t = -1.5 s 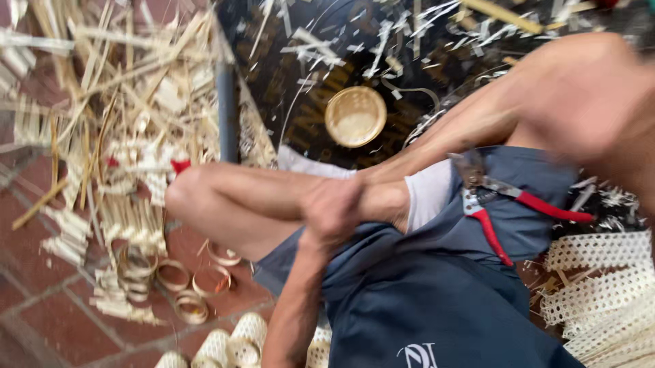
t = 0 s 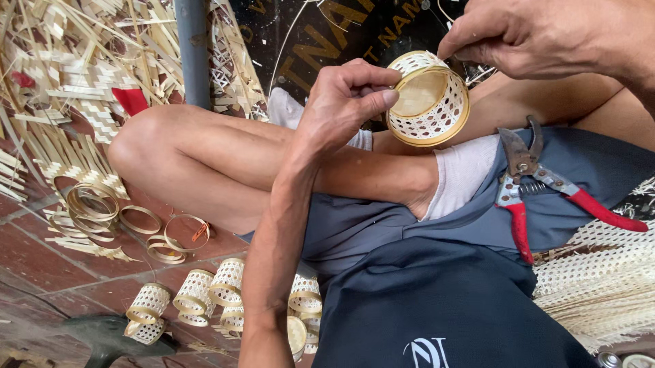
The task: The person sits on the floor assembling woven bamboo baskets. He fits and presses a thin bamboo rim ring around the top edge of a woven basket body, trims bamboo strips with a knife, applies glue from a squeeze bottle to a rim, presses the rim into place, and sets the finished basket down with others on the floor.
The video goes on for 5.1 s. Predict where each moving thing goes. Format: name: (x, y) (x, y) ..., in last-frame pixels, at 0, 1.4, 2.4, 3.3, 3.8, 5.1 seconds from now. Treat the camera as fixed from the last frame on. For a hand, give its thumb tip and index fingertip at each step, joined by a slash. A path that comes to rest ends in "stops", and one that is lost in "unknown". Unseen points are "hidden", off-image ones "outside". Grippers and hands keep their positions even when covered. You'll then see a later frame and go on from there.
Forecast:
small woven bamboo basket with rim: (427, 100) (422, 112) (396, 117) (384, 115) (400, 117) (391, 122)
left hand: (396, 95)/(399, 78) (397, 96)/(392, 93) (374, 98)/(371, 98) (358, 98)/(360, 93) (363, 106)/(366, 98) (373, 98)/(370, 97)
right hand: (466, 63)/(447, 54) (422, 85)/(419, 82) (408, 85)/(404, 78) (375, 83)/(372, 80) (372, 87)/(377, 81) (383, 83)/(388, 79)

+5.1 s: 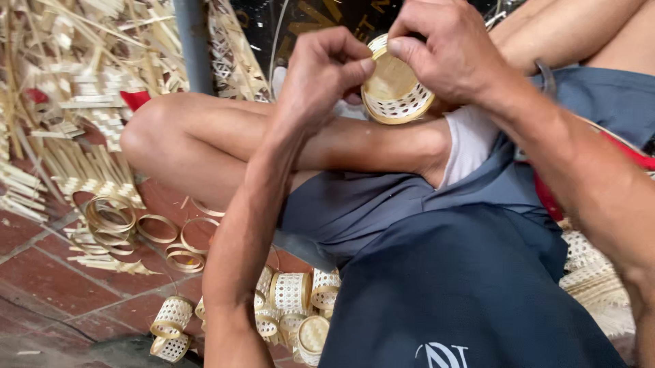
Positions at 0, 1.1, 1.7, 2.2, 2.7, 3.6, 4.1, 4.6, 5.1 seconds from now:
small woven bamboo basket with rim: (396, 82) (387, 75) (413, 64) (410, 65) (417, 72) (421, 68) (395, 83) (394, 81) (385, 76)
thin bamboo strip: hidden (396, 19) outside outside hidden hidden (586, 52) hidden hidden
left hand: (375, 59)/(372, 60) (363, 54)/(363, 57) (386, 69)/(384, 68) (385, 73)/(384, 71) (387, 75)/(384, 71) (396, 57)/(391, 57) (371, 71)/(366, 70) (381, 55)/(375, 59) (368, 45)/(365, 45)
right hand: (383, 42)/(388, 38) (403, 11)/(414, 2) (393, 51)/(396, 46) (391, 60)/(388, 50) (400, 23)/(401, 9) (424, 32)/(424, 30) (384, 54)/(378, 46) (402, 46)/(401, 43) (402, 38)/(402, 35)

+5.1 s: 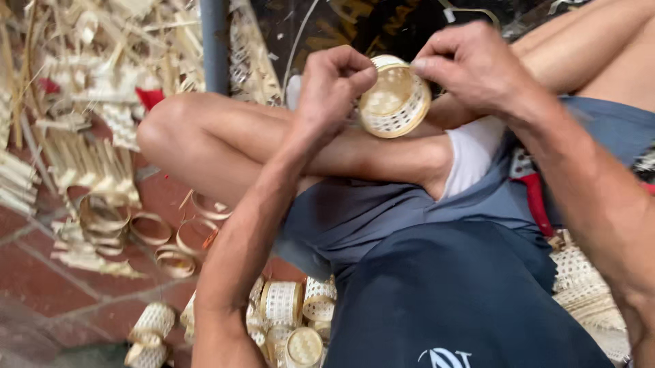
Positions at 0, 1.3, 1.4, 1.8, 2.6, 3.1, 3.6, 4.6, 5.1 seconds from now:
small woven bamboo basket with rim: (393, 97) (395, 102) (395, 105) (402, 92) (404, 90) (408, 91) (407, 89) (409, 96) (406, 100)
thin bamboo strip: hidden (428, 68) (445, 65) (429, 56) (398, 37) (402, 36) (412, 41) (432, 51) (432, 59)
left hand: (380, 68)/(377, 68) (382, 75)/(381, 79) (379, 79)/(377, 81) (369, 80)/(371, 78) (371, 83)/(374, 81) (379, 96)/(381, 89) (383, 90)/(384, 84) (388, 74)/(384, 80) (386, 81)/(379, 88)
right hand: (411, 64)/(410, 62) (449, 84)/(445, 76) (436, 96)/(436, 81) unknown

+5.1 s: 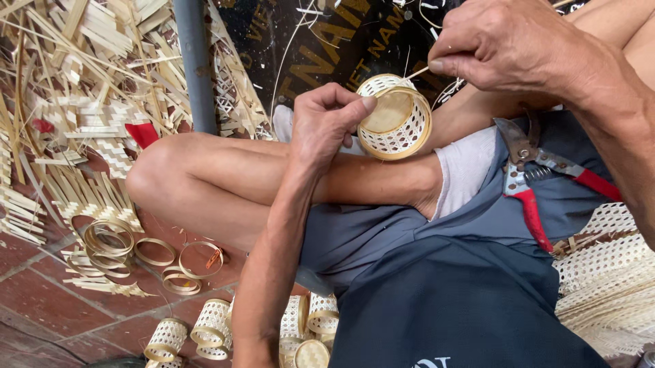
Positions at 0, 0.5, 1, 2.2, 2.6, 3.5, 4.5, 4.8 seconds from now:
small woven bamboo basket with rim: (393, 117) (391, 137) hidden (388, 118) (386, 119) (387, 118) (405, 107) (409, 110)
thin bamboo strip: (418, 73) (455, 71) (518, 69) hidden hidden hidden hidden hidden
left hand: (371, 99)/(365, 106) (364, 102)/(357, 110) (366, 104)/(363, 109) (361, 104)/(363, 95) (362, 105)/(368, 92) (365, 103)/(372, 89) (367, 75)/(380, 65) (373, 79)/(388, 68)
right hand: (443, 67)/(442, 61) (358, 93)/(366, 81) (394, 142)/(398, 133) (406, 94)/(406, 80) (406, 100)/(405, 88) (394, 96)/(398, 83) (411, 62)/(408, 51) (421, 65)/(414, 57)

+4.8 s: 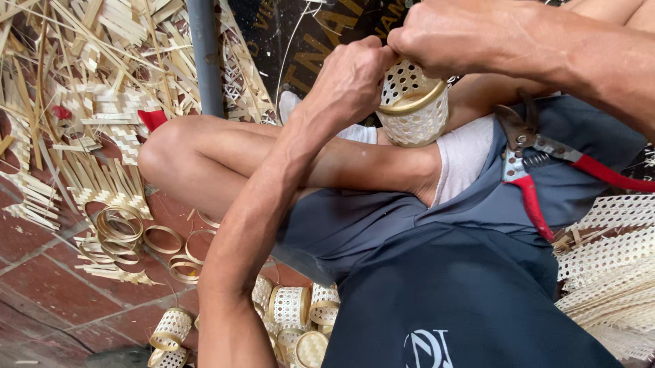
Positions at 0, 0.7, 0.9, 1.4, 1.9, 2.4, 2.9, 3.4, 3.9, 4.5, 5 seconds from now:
small woven bamboo basket with rim: (411, 100) (417, 122) (411, 121) (398, 109) (395, 118) (385, 111) (396, 87) (410, 134) (398, 81) (410, 62) (446, 139)
left hand: (376, 69)/(391, 59) (374, 119)/(389, 91) (371, 124)/(380, 106) (355, 105)/(362, 94) (370, 149)/(356, 111) (362, 142)/(346, 103) (368, 159)/(357, 144) (389, 182)/(355, 113) (414, 140)/(376, 60) (419, 120)/(374, 39) (423, 200)/(392, 96)
right hand: (424, 55)/(417, 48) (460, 54)/(447, 61) (439, 91)/(428, 86) (424, 78)/(407, 64) (429, 121)/(416, 93) (412, 131)/(408, 78) (436, 128)/(455, 77) (461, 121)/(449, 88) outside outside outside

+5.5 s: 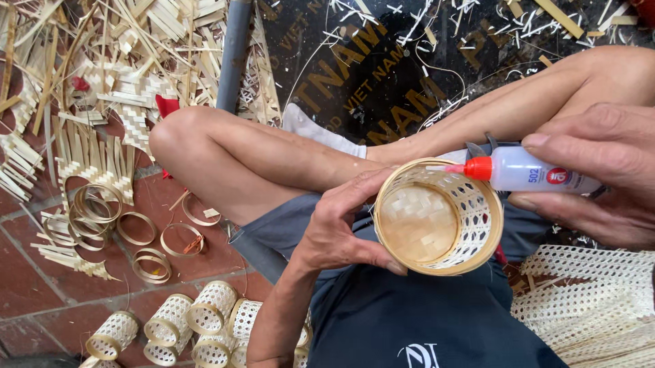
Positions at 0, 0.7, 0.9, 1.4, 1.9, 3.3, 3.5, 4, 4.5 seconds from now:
small woven bamboo basket with rim: (437, 217) (441, 219) (440, 220) (409, 188) (406, 189) (423, 169) (422, 170) (423, 168) (429, 175)
glue squeeze bottle with red cap: (527, 170) (531, 186) (536, 176) (584, 199) (579, 202) (546, 220) (547, 222) (553, 210) (547, 211)
left hand: (397, 272)/(396, 173) (401, 277)/(403, 179) (403, 270)/(400, 180) (394, 207)/(354, 158) (397, 214)/(349, 153) (415, 229)/(373, 142) (414, 227)/(373, 144) (425, 214)/(382, 149) (428, 219)/(395, 155)
right hand: (522, 196)/(534, 137) (522, 216)/(529, 154) (522, 214)/(528, 152) (573, 228)/(589, 170) (563, 228)/(581, 174) (527, 243)/(533, 185) (530, 243)/(533, 195) (537, 242)/(543, 180) (526, 236)/(530, 184)

